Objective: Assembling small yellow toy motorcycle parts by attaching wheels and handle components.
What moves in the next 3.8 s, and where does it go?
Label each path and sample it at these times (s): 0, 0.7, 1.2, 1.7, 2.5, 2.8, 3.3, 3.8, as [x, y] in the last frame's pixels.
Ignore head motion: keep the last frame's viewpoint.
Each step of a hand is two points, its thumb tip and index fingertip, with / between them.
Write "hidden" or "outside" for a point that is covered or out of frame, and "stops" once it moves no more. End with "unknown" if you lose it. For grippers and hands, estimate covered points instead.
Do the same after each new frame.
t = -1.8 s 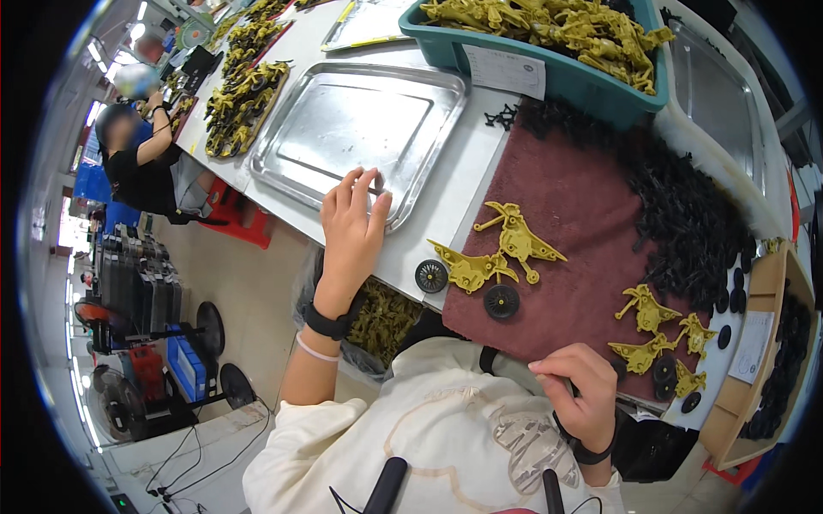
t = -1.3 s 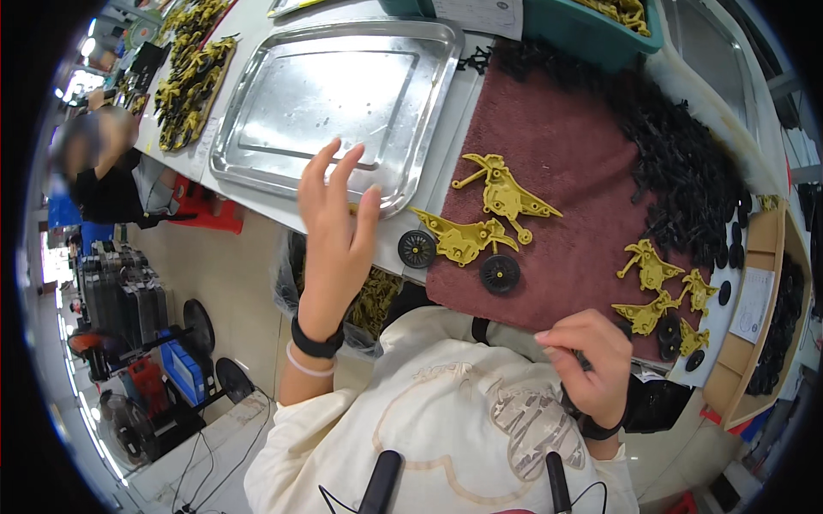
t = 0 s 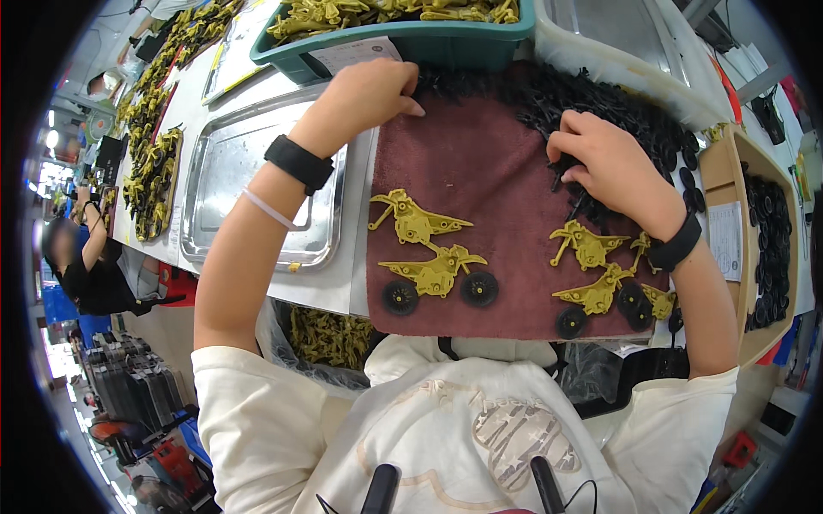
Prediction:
black toy handlebar: hidden hidden hidden hidden [498, 269] [502, 280] [500, 275] [448, 248]
left hand: [412, 105]/[397, 89] [428, 107]/[411, 90] [426, 78]/[423, 68] [395, 228]/[399, 202] [427, 325]/[423, 325] [442, 316]/[422, 327] [448, 314]/[433, 328] [441, 319]/[438, 324]
right hand: [571, 172]/[561, 156] [556, 171]/[554, 156] [602, 190]/[593, 181] [585, 258]/[576, 245] [504, 274]/[496, 264] [508, 287]/[497, 276] [505, 284]/[495, 271] [457, 266]/[458, 240]

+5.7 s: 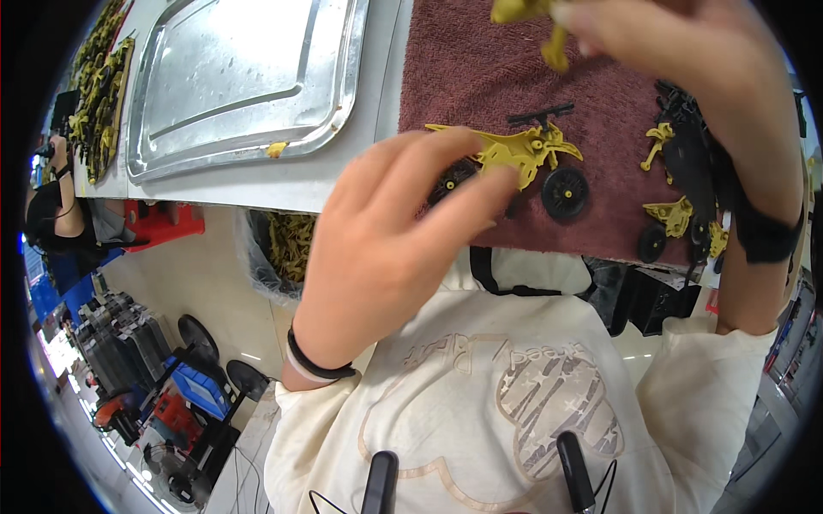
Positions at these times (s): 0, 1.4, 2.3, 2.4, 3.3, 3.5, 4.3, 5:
yellow motorcycle half with wheels: [514, 154] [503, 168] [511, 204] [512, 208] [603, 215] [594, 240] [579, 259] [572, 270]
yellow motorcycle half shell: [530, 10] [507, 160] [506, 224] [508, 228] [593, 189] [592, 213] [579, 238] [577, 249]
black toy handlebar: [540, 114] [530, 115] [592, 222] [596, 224] hidden hidden hidden hidden
small black kickstand: hidden [518, 208] hidden hidden [533, 223] [535, 236] [524, 246] [517, 257]
left hand: [461, 212]/[482, 176] [469, 196]/[487, 130] [497, 235]/[471, 181] [500, 239]/[473, 185] [559, 262]/[540, 184] [555, 257]/[540, 199] [542, 285]/[532, 215] [536, 276]/[532, 224]
right hand: [719, 132]/[715, 95] [554, 176]/[552, 132] [533, 276]/[565, 186] [538, 272]/[570, 189] [584, 250]/[595, 158] [567, 253]/[585, 180] [550, 253]/[554, 202] [527, 278]/[555, 211]

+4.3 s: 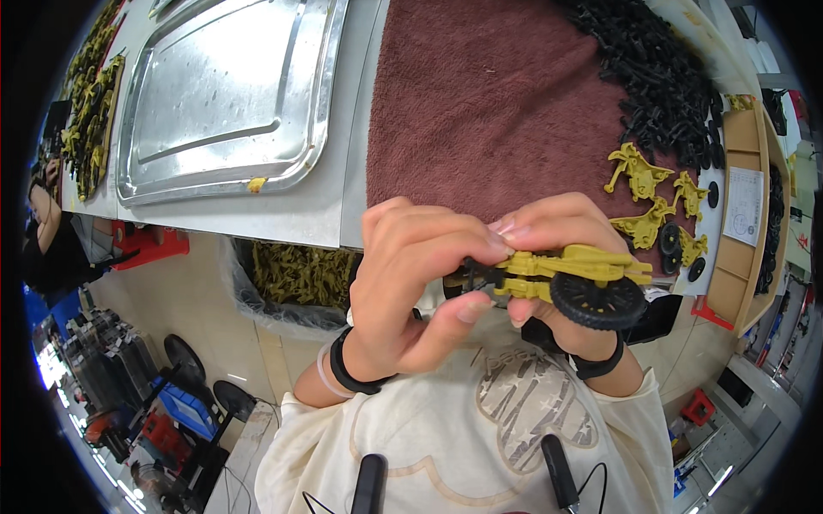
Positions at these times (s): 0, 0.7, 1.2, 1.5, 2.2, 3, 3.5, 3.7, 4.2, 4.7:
yellow motorcycle half with wheels: [534, 285] [528, 295] [527, 313] [527, 330] [263, 143] [257, 122] stops
yellow motorcycle half shell: [536, 265] [534, 275] [533, 297] [534, 316] [265, 138] [256, 121] stops
black toy handlebar: hidden hidden hidden hidden [323, 98] [278, 82] stops
small black kickstand: [481, 275] [476, 285] [472, 308] [469, 327] hidden hidden hidden hidden hidden hidden
yellow motorcycle half with wheels: hidden hidden hidden hidden hidden [627, 230] [553, 211] stops
left hand: [499, 310]/[487, 248] [495, 302]/[488, 255] [493, 307]/[488, 279] [504, 331]/[491, 297] [249, 143]/[217, 109] [280, 113]/[272, 55] outside outside outside [506, 4]/outside
right hand: [508, 280]/[509, 234] [487, 304]/[509, 243] [480, 325]/[501, 262] [471, 331]/[495, 281] [516, 346]/[538, 161] [640, 265]/[648, 230] [577, 273]/[597, 219] [642, 264]/[663, 227] [647, 103]/[653, 86] [682, 103]/[687, 85]

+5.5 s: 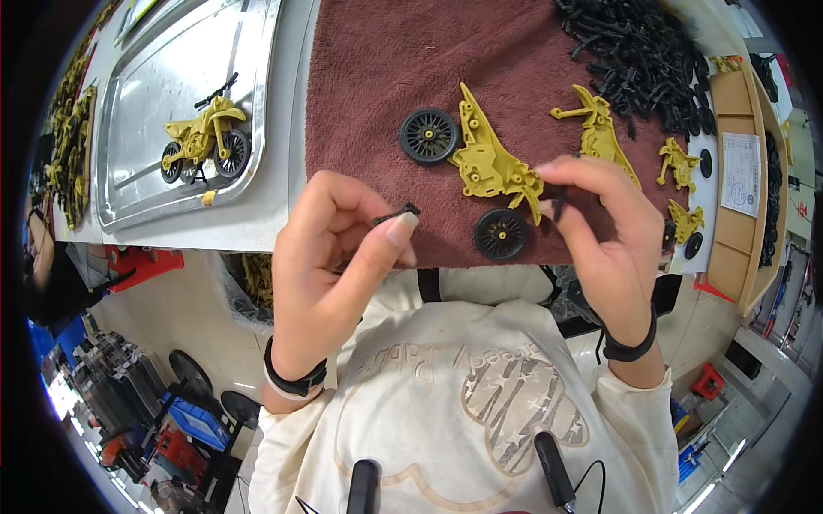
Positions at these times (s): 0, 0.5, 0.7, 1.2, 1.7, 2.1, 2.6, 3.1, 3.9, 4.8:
yellow motorcycle half with wheels: [489, 164] [439, 174] [431, 179] [430, 179] [438, 176] [435, 177] [422, 176] [450, 167] hidden [460, 177]
yellow motorcycle half shell: [601, 139] [601, 139] [601, 139] [601, 139] [601, 139] [600, 140] [599, 141] [598, 142] [476, 151] [459, 163]
black toy handlebar: [558, 200] [503, 171] [494, 175] [513, 178] [524, 108] [470, 143] [453, 144] [477, 114] [477, 114] [481, 119]
small black kickstand: [399, 215] [410, 236] [413, 243] hidden hidden hidden hidden [466, 213] hidden [465, 221]
left hand: [394, 230]/[376, 221] [418, 246]/[398, 244] [416, 248]/[399, 239] [411, 232]/[406, 233] [420, 230]/[413, 229] [417, 235]/[414, 234] [432, 232]/[421, 231] [429, 249]/[435, 209] [426, 225]/[432, 139] [413, 209]/[423, 142]
right hand: [564, 211]/[548, 175] [527, 188]/[488, 154] [521, 190]/[480, 158] [532, 187]/[497, 152] [483, 113]/[504, 105] [472, 168]/[477, 144] [485, 156]/[515, 127] [605, 175]/[594, 87] [504, 168]/[530, 91] [515, 180]/[506, 143]

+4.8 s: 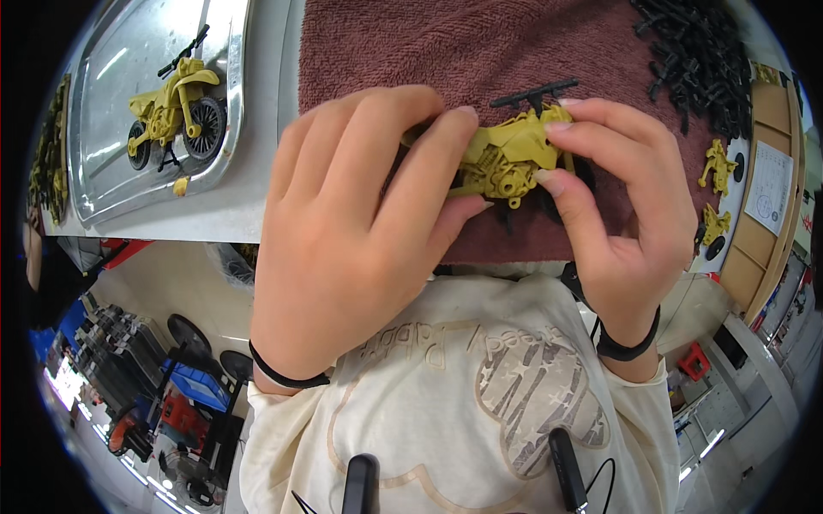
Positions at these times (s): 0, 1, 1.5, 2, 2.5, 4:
yellow motorcycle half with wheels: [504, 164] [484, 186] [498, 217] [525, 224] [522, 258] [561, 275]
yellow motorcycle half shell: [509, 152] [485, 211] [495, 237] [520, 248] [518, 276] [570, 251]
black toy handlebar: [534, 94] [574, 172] [596, 241] [620, 268] [590, 307] hidden
small black kickstand: [505, 218] hidden hidden hidden hidden [489, 270]
left hand: [441, 197]/[465, 120] [467, 243]/[427, 166] [489, 279]/[452, 194] [515, 300]/[482, 219] [515, 343]/[484, 240] [506, 304]/[499, 241]
right hand: [564, 172]/[568, 133] [537, 238]/[634, 102] [532, 290]/[575, 194] [557, 319]/[600, 206] [550, 333]/[594, 251] [519, 293]/[537, 227]

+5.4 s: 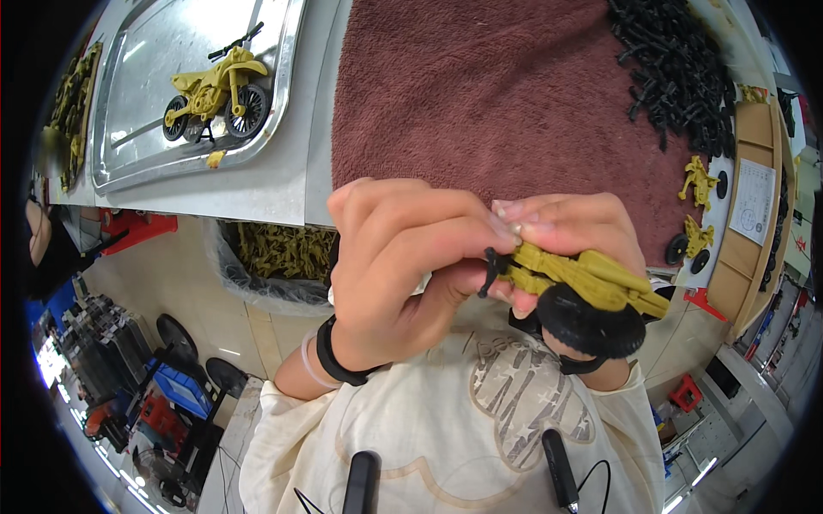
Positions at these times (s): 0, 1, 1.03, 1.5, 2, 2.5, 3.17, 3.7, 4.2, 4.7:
yellow motorcycle half with wheels: [540, 280] [502, 223] [459, 207] [223, 14] [230, 9] stops
yellow motorcycle half shell: [550, 265] [505, 217] [462, 200] [223, 13] stops
small black kickstand: [494, 270] hidden hidden hidden hidden hidden [215, 46] stops
yellow motorcycle half shell: hidden hidden hidden hidden hidden hidden [583, 253] [346, 165] [396, 152] [415, 87]
yellow motorcycle half shell: hidden hidden hidden hidden hidden hidden [608, 249] [651, 227] [578, 142] [560, 121]
left hand: [493, 272]/[497, 233] [455, 271]/[430, 139] [424, 247]/[394, 114] [219, 40]/[197, 11] unknown
right hand: [484, 296]/[523, 230] [493, 325]/[535, 126] [497, 329]/[541, 120] [543, 257]/[550, 168] [540, 260]/[543, 231] [637, 226]/[653, 200] [533, 321]/[594, 322] [683, 242]/[705, 225] [612, 182]/[620, 166] [595, 170]/[605, 156]

